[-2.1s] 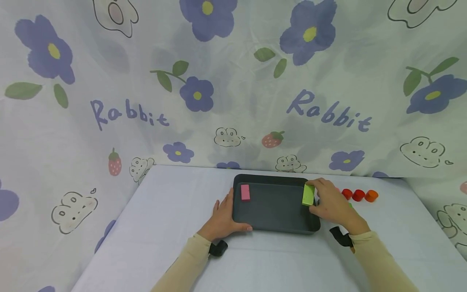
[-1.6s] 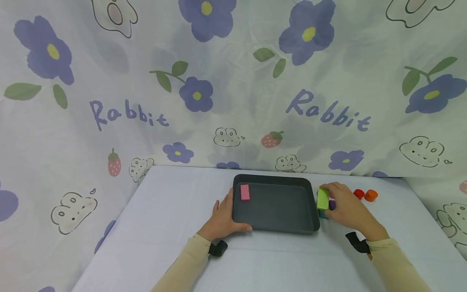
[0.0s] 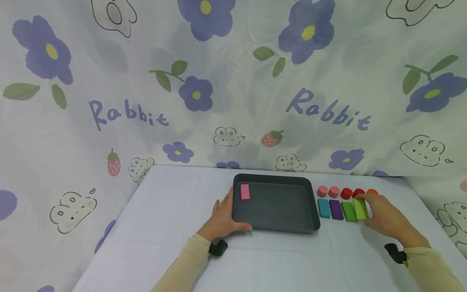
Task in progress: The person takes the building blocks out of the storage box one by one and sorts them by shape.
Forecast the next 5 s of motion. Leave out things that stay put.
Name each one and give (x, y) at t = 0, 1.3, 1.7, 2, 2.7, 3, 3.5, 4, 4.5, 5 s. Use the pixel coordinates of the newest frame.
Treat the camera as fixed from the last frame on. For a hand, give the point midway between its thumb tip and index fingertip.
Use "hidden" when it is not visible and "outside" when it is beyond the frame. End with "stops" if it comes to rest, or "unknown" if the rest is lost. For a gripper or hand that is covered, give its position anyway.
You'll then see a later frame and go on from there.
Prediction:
right hand: (356, 214) (360, 214) (354, 211) (344, 206) (321, 198) (312, 195) (298, 188) (283, 182) (268, 180) (258, 183)

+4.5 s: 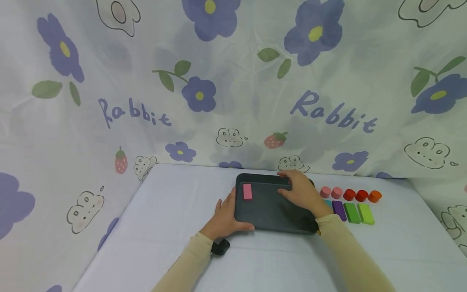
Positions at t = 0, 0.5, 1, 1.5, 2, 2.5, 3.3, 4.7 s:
pink rectangular block: (247, 191) (247, 191) (247, 191) (247, 191) (247, 191) (247, 193) (257, 191) (290, 194)
right hand: (271, 183) (260, 186) (250, 189) (242, 192) (241, 194) (240, 194) (250, 193) (285, 196)

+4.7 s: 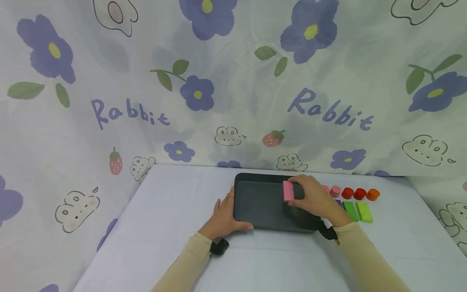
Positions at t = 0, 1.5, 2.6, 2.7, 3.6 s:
pink rectangular block: (288, 191) (341, 203) (372, 208) (373, 209) (378, 215)
right hand: (282, 193) (335, 206) (368, 212) (370, 213) (374, 217)

